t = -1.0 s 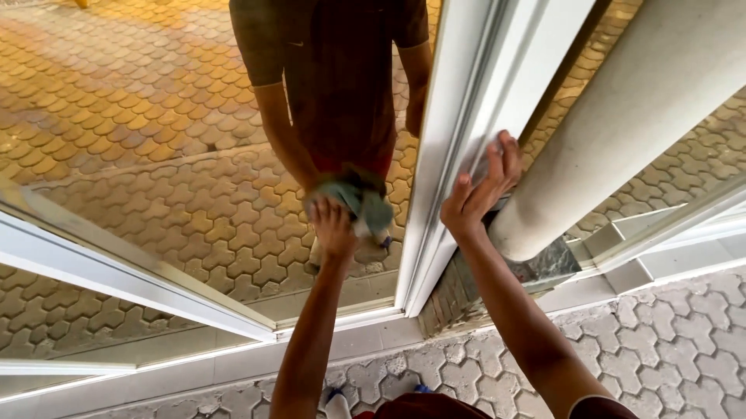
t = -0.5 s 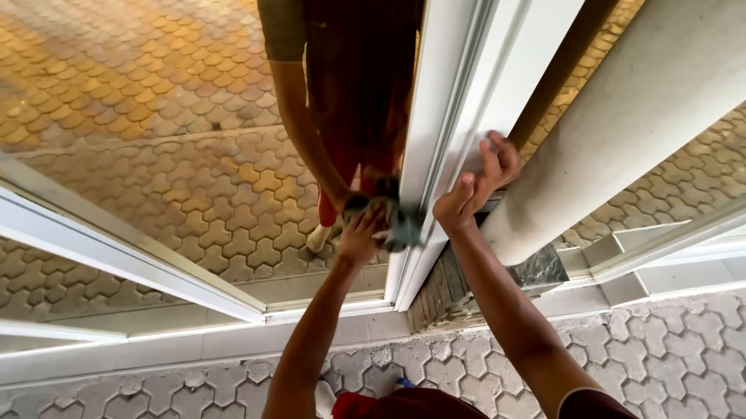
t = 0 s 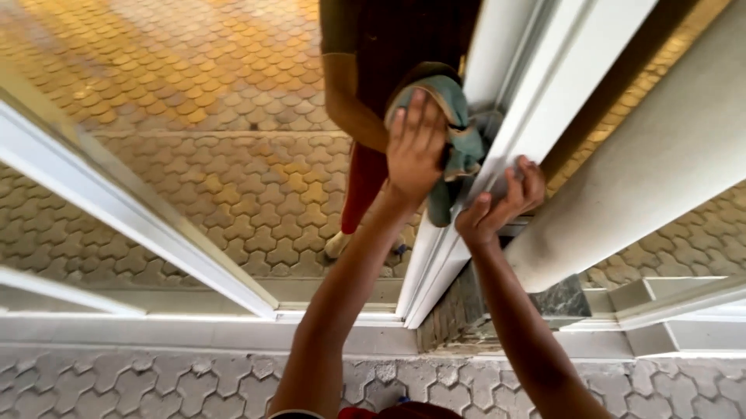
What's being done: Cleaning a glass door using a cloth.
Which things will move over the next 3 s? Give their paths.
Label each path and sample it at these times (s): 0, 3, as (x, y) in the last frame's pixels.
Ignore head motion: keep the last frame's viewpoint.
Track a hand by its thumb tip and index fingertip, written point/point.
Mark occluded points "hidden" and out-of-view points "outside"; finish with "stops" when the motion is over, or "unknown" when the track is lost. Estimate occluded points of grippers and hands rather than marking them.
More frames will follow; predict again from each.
teal cleaning cloth: (443, 134) (264, 247)
left hand: (439, 142)/(447, 113) (175, 261)/(168, 247)
right hand: (482, 198)/(506, 167) (251, 253)/(232, 240)

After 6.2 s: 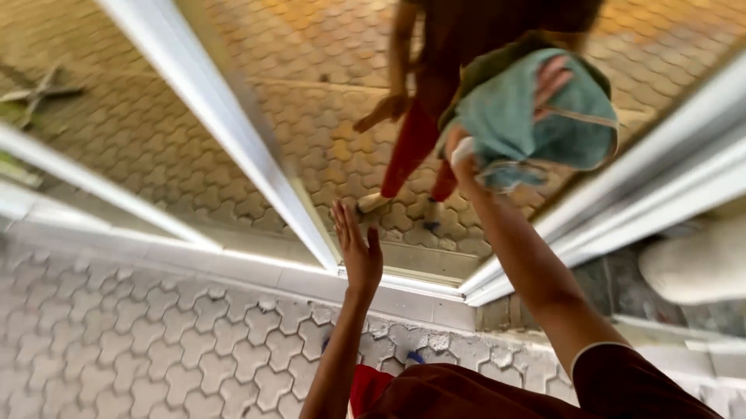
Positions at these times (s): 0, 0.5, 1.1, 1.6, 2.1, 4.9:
teal cleaning cloth: (534, 116) (358, 247) (204, 414) (187, 385) (133, 269) (214, 93)
left hand: (371, 227)/(345, 205) (265, 357)/(238, 350) outside (117, 408)/(124, 395) (75, 309)/(80, 296) (113, 214)/(77, 178)
right hand: (447, 112)/(486, 81) (346, 257)/(333, 243) (194, 388)/(175, 386) (176, 358)/(178, 355) (148, 280)/(135, 248) (215, 107)/(182, 54)

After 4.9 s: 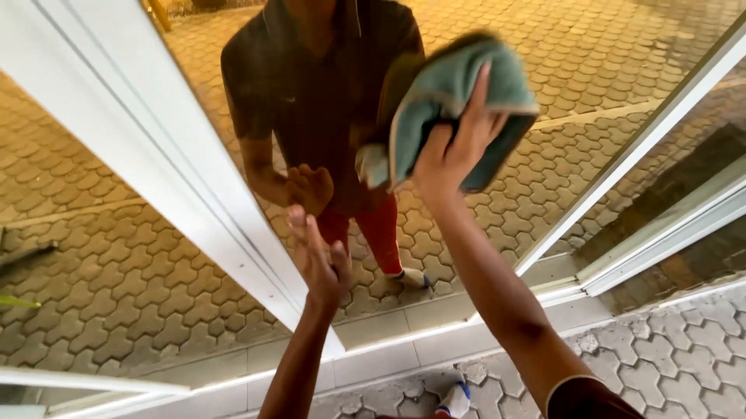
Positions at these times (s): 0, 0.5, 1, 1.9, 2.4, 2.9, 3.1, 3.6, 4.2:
teal cleaning cloth: (460, 114) (462, 65) (355, 206) (447, 191) (485, 128) (519, 105) (506, 147) (613, 76) (567, 149)
left hand: (336, 244)/(305, 216) (312, 217)/(278, 199) (287, 211)/(267, 183) (380, 217)/(354, 183) (393, 209)/(373, 177) (398, 214)/(372, 192) (438, 217)/(414, 188) (472, 191)/(464, 164) (485, 179)/(481, 155)
right hand: (435, 130)/(460, 84) (427, 81)/(440, 27) (334, 224)/(320, 209) (433, 206)/(435, 180) (484, 143)/(485, 122) (505, 126)/(515, 85) (491, 165)/(492, 132) (585, 94)/(628, 47) (555, 155)/(578, 123)

